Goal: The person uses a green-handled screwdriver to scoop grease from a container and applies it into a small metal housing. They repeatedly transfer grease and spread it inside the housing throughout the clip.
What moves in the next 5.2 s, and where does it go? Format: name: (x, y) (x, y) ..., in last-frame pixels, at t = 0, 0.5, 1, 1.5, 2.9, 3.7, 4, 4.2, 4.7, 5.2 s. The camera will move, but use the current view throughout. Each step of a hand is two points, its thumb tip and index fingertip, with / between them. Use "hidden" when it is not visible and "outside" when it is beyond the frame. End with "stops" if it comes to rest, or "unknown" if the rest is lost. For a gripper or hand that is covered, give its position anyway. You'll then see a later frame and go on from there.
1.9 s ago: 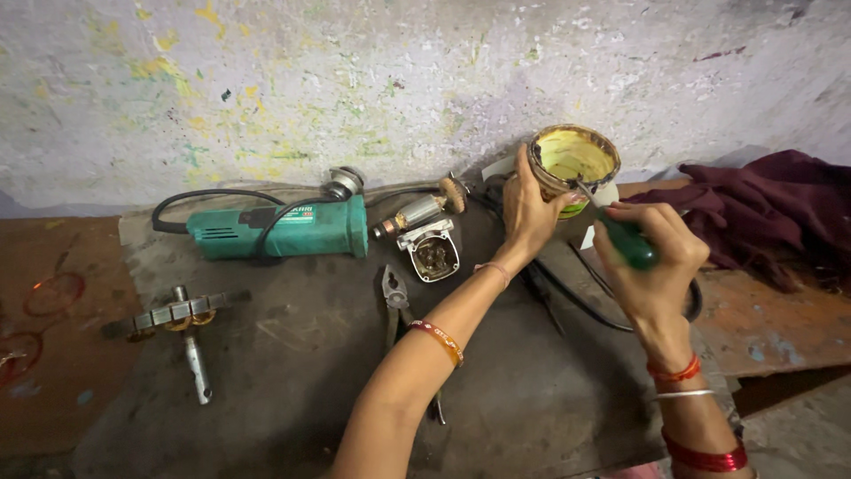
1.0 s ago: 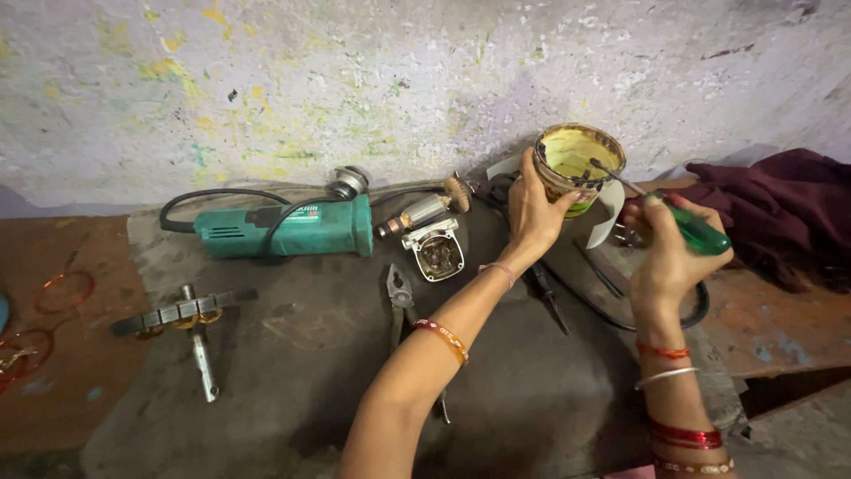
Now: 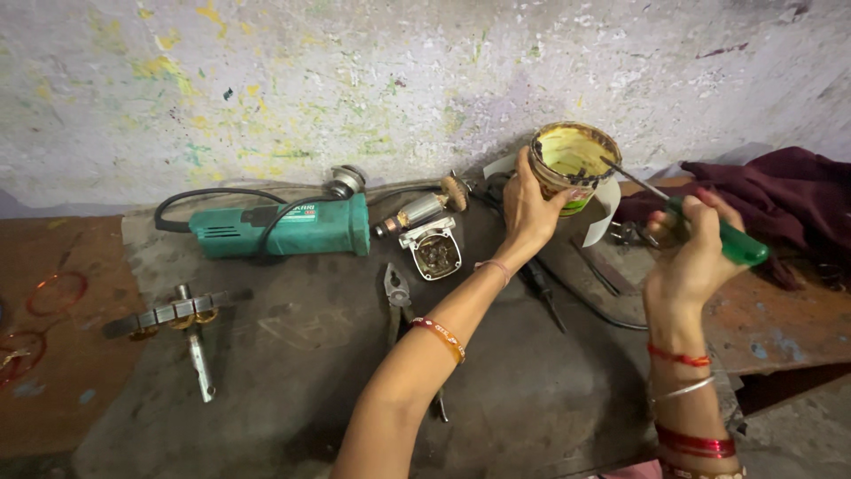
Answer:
green-handled screwdriver: (686, 213) (667, 209) (650, 219) (682, 209) (689, 206) (684, 219) (687, 200) (686, 203) (671, 201) (655, 210)
right hand: (692, 201)/(705, 197) (659, 199)/(674, 199) (645, 216)/(658, 218) (699, 200)/(700, 208) (695, 197)/(700, 190) (674, 200)/(682, 210) (704, 186)/(707, 189) (685, 191)/(694, 192) (672, 181)/(679, 200) (642, 197)/(659, 212)

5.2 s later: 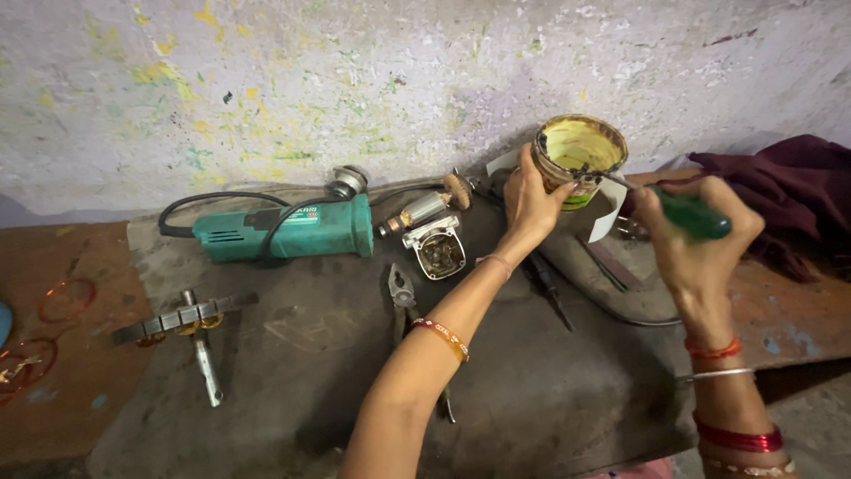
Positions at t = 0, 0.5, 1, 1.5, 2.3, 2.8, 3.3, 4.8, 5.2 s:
green-handled screwdriver: (661, 204) (692, 183) (563, 193) (564, 207) (585, 205) (555, 237) (520, 247) (534, 235) (534, 234)
small metal gear housing: (437, 250) (437, 250) (444, 254) (450, 265) (466, 197) (444, 169) (445, 199) stops
left hand: (574, 184)/(537, 147) (546, 205)/(513, 153) (456, 224)/(437, 226) (462, 231)/(427, 249) (447, 189)/(447, 189) (423, 161)/(417, 154) (444, 163)/(425, 161) (431, 168)/(424, 161) (430, 165)/(424, 167)
right hand: (648, 190)/(666, 206) (711, 164)/(704, 175) (562, 177)/(561, 182) (561, 189)/(562, 198) (565, 190)/(574, 176) (535, 220)/(548, 214) (507, 244)/(508, 232) (514, 239)/(519, 224) (511, 236)/(521, 220)

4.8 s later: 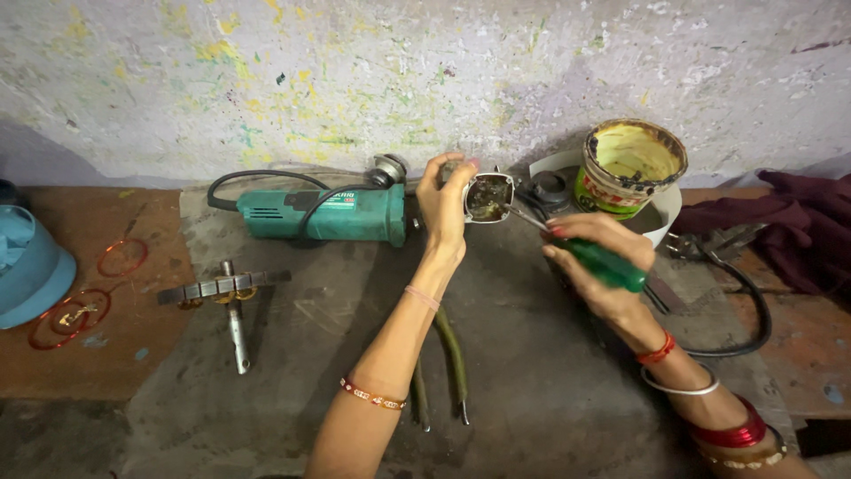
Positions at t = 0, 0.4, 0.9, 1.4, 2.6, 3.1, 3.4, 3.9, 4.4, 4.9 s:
green-handled screwdriver: (574, 245) (575, 243) (574, 244) (564, 244) (580, 235) (679, 219) (669, 233) (656, 262) (675, 268) (720, 242)
small metal gear housing: (485, 197) (489, 199) (494, 204) (501, 216) (497, 212) (488, 204) stops
left hand: (471, 165)/(466, 157) (471, 162)/(465, 163) (482, 161)/(475, 166) (504, 170)/(487, 172) (501, 173)/(488, 165) (477, 162)/(473, 161) (485, 165)/(482, 167) stops
right hand: (552, 246)/(559, 231) (550, 243)/(562, 227) (549, 247)/(557, 230) (546, 249)/(550, 232) (557, 242)/(564, 225) (641, 212)/(653, 198) (655, 225)/(659, 211) (651, 263)/(641, 243) (663, 262)/(655, 245) (699, 231)/(717, 224)

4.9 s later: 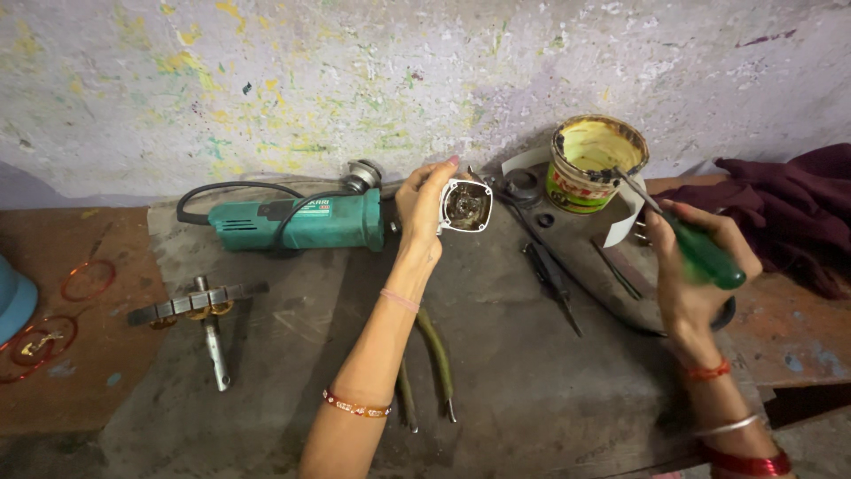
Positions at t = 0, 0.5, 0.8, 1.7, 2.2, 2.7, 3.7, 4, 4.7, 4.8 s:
green-handled screwdriver: (678, 229) (674, 242) (683, 247) (532, 201) (529, 199) (531, 199) (518, 217) (510, 222) (500, 218) (513, 210)
small metal gear housing: (464, 206) (465, 207) (466, 207) (448, 177) (458, 177) (457, 184) (440, 192) (439, 181) stops
left hand: (452, 165)/(450, 167) (452, 165)/(450, 168) (451, 165)/(449, 167) (411, 153)/(420, 158) (423, 152)/(429, 167) (421, 166)/(453, 168) (400, 178)/(413, 171) (403, 169)/(408, 168) (398, 171)/(411, 163) (397, 173)/(411, 161)
right hand: (659, 219)/(675, 213) (656, 225)/(673, 231) (670, 234)/(686, 241) (505, 184)/(524, 176) (500, 187)/(525, 181) (500, 186)/(523, 182) (488, 202)/(507, 197) (482, 208)/(501, 204) (483, 201)/(495, 204) (494, 194)/(503, 198)

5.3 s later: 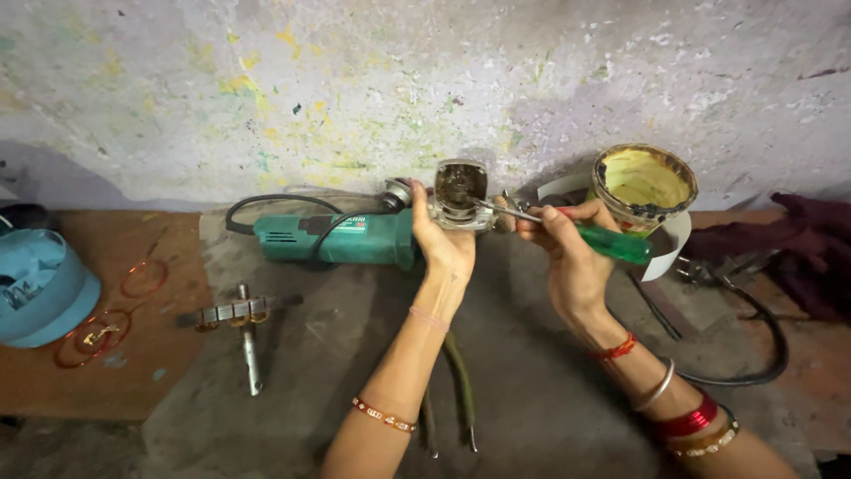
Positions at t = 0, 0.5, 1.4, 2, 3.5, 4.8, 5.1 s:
green-handled screwdriver: (565, 229) (546, 248) (555, 229) (570, 223) (583, 226) (557, 253) (550, 260)
small metal gear housing: (460, 193) (478, 210) (474, 204) (474, 204) (478, 212) (480, 205) (482, 205)
left hand: (414, 188)/(437, 177) (440, 187)/(479, 170) (438, 191)/(474, 176) (435, 187)/(461, 177) (429, 195)/(449, 190) (440, 196)/(453, 194) (441, 198)/(454, 196)
right hand: (551, 213)/(561, 217) (521, 228)/(537, 228) (538, 215)/(546, 216) (555, 208)/(566, 212) (562, 208)/(575, 214) (533, 229)/(550, 236) (524, 234)/(544, 241)

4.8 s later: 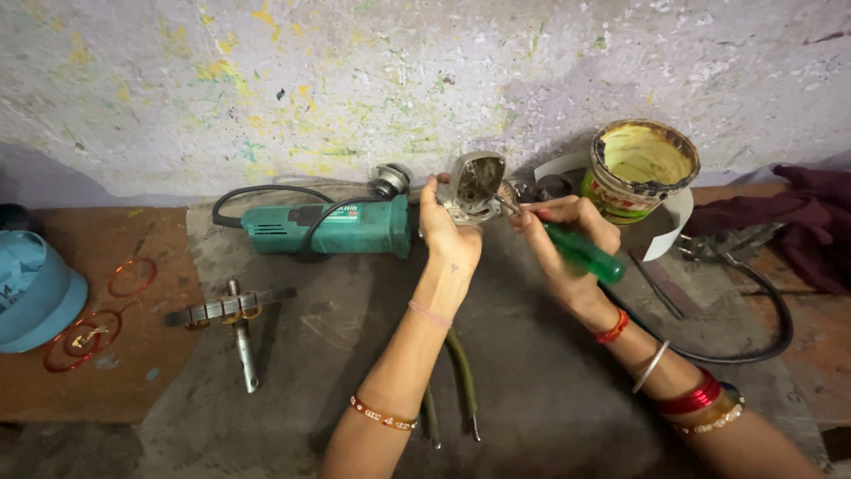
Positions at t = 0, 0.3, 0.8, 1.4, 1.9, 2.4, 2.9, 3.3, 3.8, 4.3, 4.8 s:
green-handled screwdriver: (553, 236) (545, 243) (552, 225) (596, 188) (705, 210) (674, 247) (717, 251) (731, 233) (771, 243) (690, 230) (779, 217)
small metal gear housing: (473, 188) (475, 188) (469, 189) (465, 186) (509, 205) (601, 207) (598, 207) (610, 211) stops
left hand: (431, 180)/(445, 178) (433, 182)/(446, 180) (432, 186)/(459, 169) (428, 184)/(464, 163) (480, 182)/(529, 175) (573, 177)/(626, 181) (574, 182)/(630, 184) (585, 183)/(638, 188) stops
right hand: (527, 211)/(545, 217) (518, 217)/(539, 224) (537, 209)/(546, 216) (597, 168)/(600, 175) (679, 183)/(703, 191) (653, 240)/(670, 229) (702, 230)/(719, 225) (727, 214)/(737, 219) (762, 217)/(772, 223) (673, 228)/(683, 213) (748, 210)/(778, 202)

